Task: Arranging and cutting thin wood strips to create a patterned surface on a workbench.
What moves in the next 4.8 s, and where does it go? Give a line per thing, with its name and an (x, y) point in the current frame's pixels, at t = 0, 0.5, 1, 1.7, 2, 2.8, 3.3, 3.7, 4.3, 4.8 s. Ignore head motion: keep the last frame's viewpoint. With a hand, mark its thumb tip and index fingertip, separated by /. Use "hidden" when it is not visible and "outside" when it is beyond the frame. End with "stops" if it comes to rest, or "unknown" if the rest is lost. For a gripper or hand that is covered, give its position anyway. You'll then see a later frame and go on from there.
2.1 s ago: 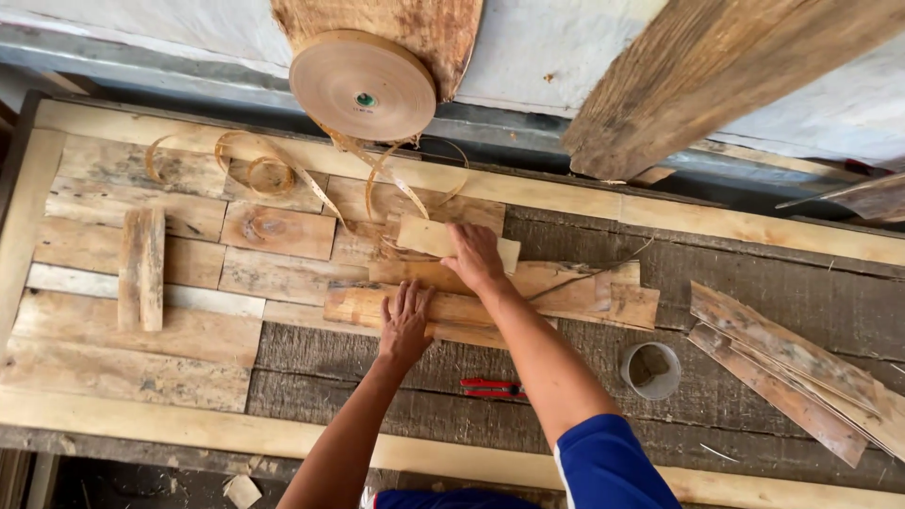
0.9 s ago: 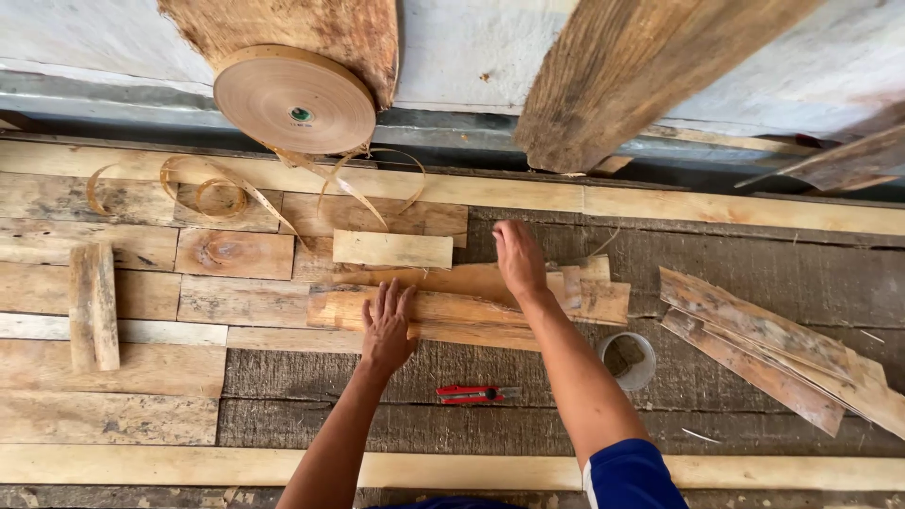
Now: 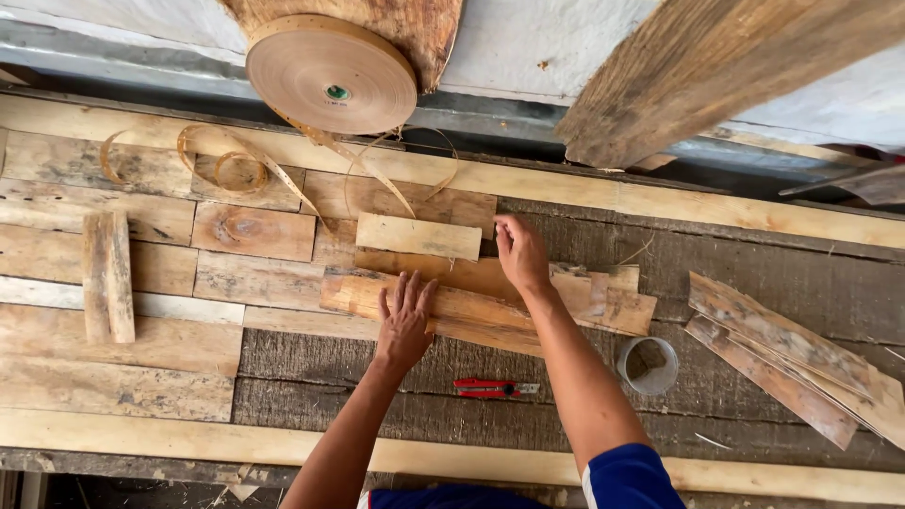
orange-brown wood strip with dark edge: (438, 311) (435, 378) (422, 392) (416, 384) (406, 377) (380, 363) (382, 363) (386, 362) (393, 355) (395, 354)
red utility knife: (492, 387) (495, 388) (498, 389) (487, 365) (478, 355) (474, 378) (470, 369) (504, 371) (521, 363) (526, 362)
left hand: (429, 333)/(430, 277) (418, 396)/(428, 343) (412, 415)/(417, 356) (410, 403)/(407, 350) (399, 393)/(399, 343) (382, 382)/(385, 344) (381, 378)/(384, 342) (381, 380)/(384, 344) (375, 381)/(383, 345) (372, 380)/(377, 345)
right hand: (498, 228)/(498, 217) (506, 355)/(508, 340) (506, 391)/(505, 366) (493, 364)/(498, 343) (483, 349)/(494, 332) (494, 366)/(502, 358) (494, 367)/(497, 362) (504, 378)/(511, 362) (507, 362)/(518, 371) (513, 361)/(521, 367)

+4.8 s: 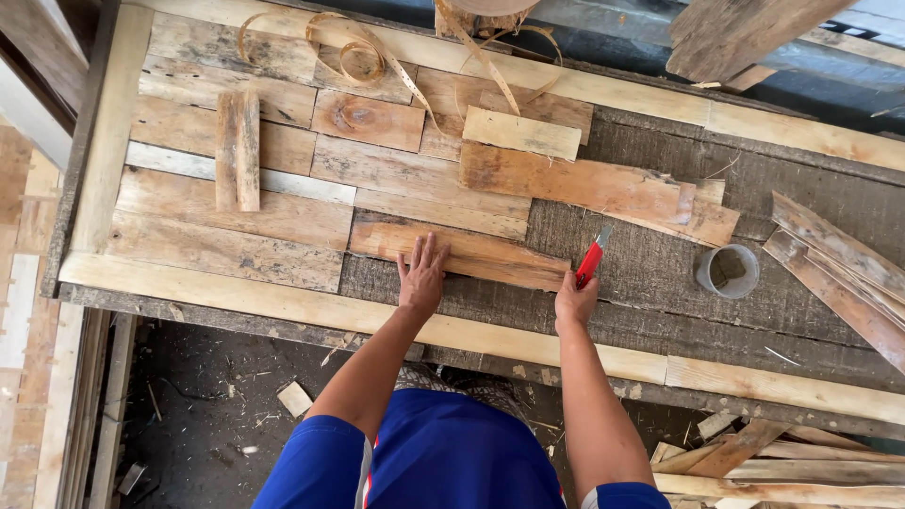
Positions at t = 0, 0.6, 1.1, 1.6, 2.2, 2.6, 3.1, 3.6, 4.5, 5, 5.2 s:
red utility knife: (590, 260) (593, 258) (592, 259) (580, 256) (590, 254) (590, 252) (590, 252) (591, 254) (582, 263) (520, 265) (514, 261)
left hand: (438, 274)/(446, 241) (435, 270)/(446, 241) (435, 271)/(446, 240) (437, 270)/(446, 241) (435, 272)/(447, 240) (434, 270)/(446, 240) (436, 269)/(446, 239) (438, 268)/(447, 240) (480, 270)/(483, 239) stops
right hand: (569, 270)/(576, 278) (572, 270)/(578, 278) (573, 270)/(578, 278) (564, 270)/(572, 278) (568, 268)/(577, 271) (567, 269)/(577, 272) (568, 267)/(577, 271) (570, 267)/(578, 270) (575, 273)/(580, 266) (515, 288)/(528, 258) (508, 289)/(526, 256)

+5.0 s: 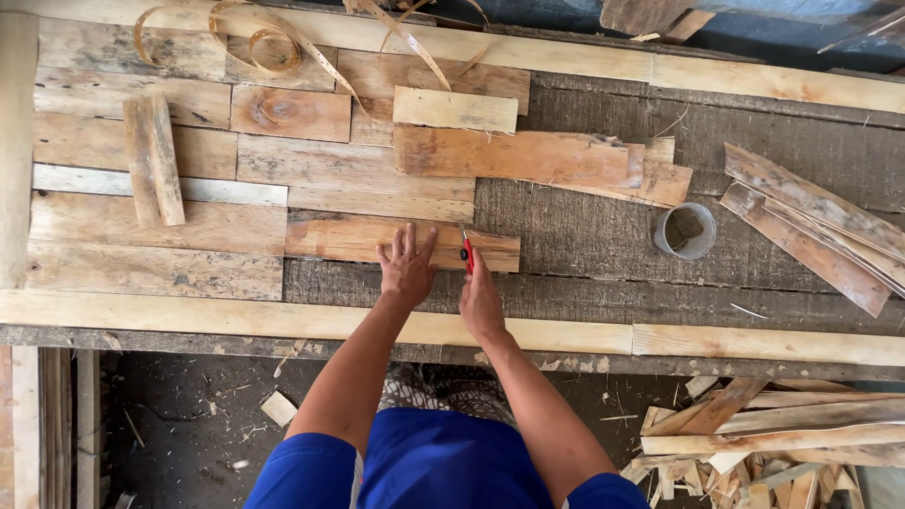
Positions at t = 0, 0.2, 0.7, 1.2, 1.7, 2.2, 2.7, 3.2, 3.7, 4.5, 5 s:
red utility knife: (468, 254) (462, 251) (458, 250) (457, 249) (456, 249) (456, 258) (454, 270) (459, 286) (459, 246) (458, 243) (456, 250)
right hand: (466, 279)/(475, 247) (460, 281)/(473, 245) (457, 280)/(472, 244) (450, 276)/(469, 238) (451, 279)/(470, 239) (451, 286)/(470, 246) (450, 302)/(469, 261) (453, 319)/(471, 281) (454, 272)/(470, 234) stops

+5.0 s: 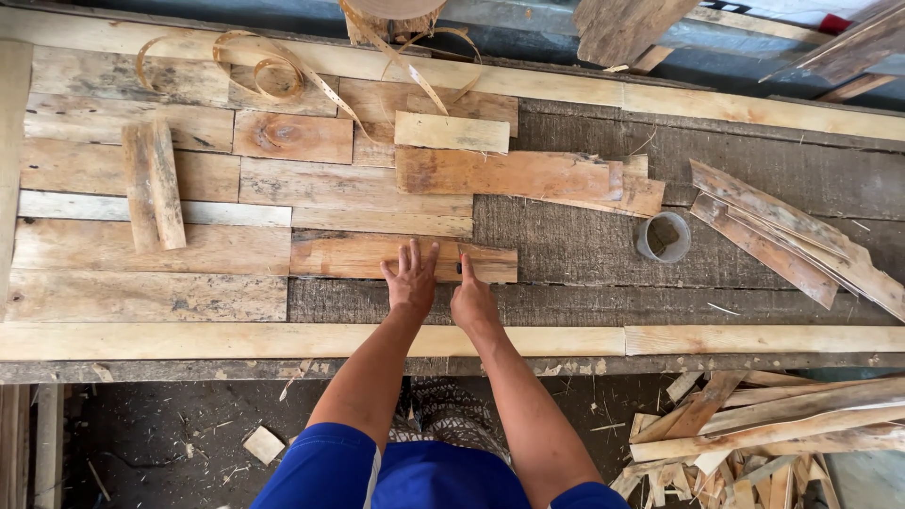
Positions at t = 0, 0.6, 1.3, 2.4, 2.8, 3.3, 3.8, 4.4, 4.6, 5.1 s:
red utility knife: (461, 264) (461, 291) (464, 261) (459, 263) (459, 274) (461, 297) (467, 302) (465, 259) stops
right hand: (459, 284)/(471, 248) (455, 316)/(470, 280) (461, 284)/(474, 247) (454, 289)/(470, 253) (455, 302)/(469, 262) (456, 324)/(471, 287) (464, 330)/(476, 296) (459, 284)/(473, 249) stops

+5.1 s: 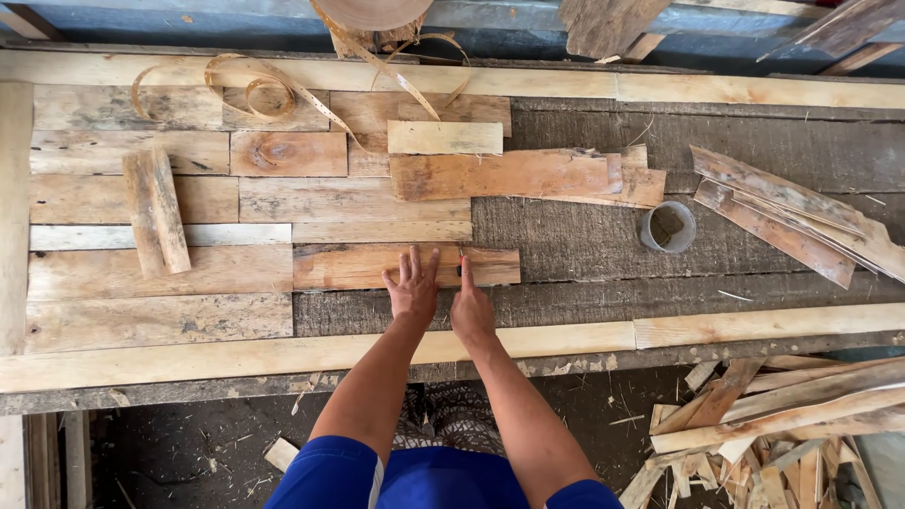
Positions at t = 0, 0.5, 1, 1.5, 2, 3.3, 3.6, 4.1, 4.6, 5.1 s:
red utility knife: (461, 266) (464, 274) (469, 310) (518, 259) (530, 248) (519, 246) (510, 253) (510, 257) (506, 254) (481, 252)
right hand: (459, 292)/(473, 257) (459, 303)/(474, 263) (467, 340)/(478, 302) (511, 270)/(516, 272) (519, 261)/(523, 266) (512, 260)/(515, 263) (505, 262)/(511, 252) (505, 266)/(513, 252) (502, 264)/(507, 252) (478, 263)/(486, 246)

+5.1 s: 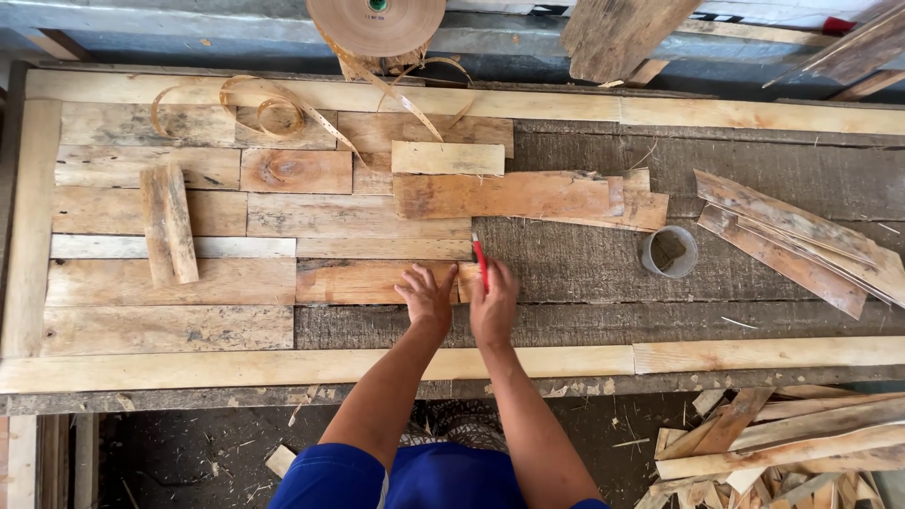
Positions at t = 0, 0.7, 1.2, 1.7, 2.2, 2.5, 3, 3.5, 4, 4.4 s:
red utility knife: (481, 263) (511, 271) (466, 285) (462, 283) (461, 284) (461, 287) (476, 303) (546, 279) (544, 278) (546, 288)
left hand: (439, 306)/(450, 263) (439, 302)/(450, 260) (441, 303)/(450, 260) (450, 306)/(450, 259) (442, 304)/(451, 262) (442, 303)/(450, 263) (435, 305)/(448, 261) (432, 300)/(437, 268) (426, 310)/(419, 279) (421, 321)/(412, 283)
right hand: (477, 274)/(486, 257) (510, 282)/(517, 266) (467, 303)/(474, 272) (459, 300)/(472, 272) (457, 302)/(473, 272) (458, 307)/(475, 275) (475, 319)/(485, 290) (546, 291)/(550, 289) (532, 290)/(547, 270) (483, 300)/(496, 262)

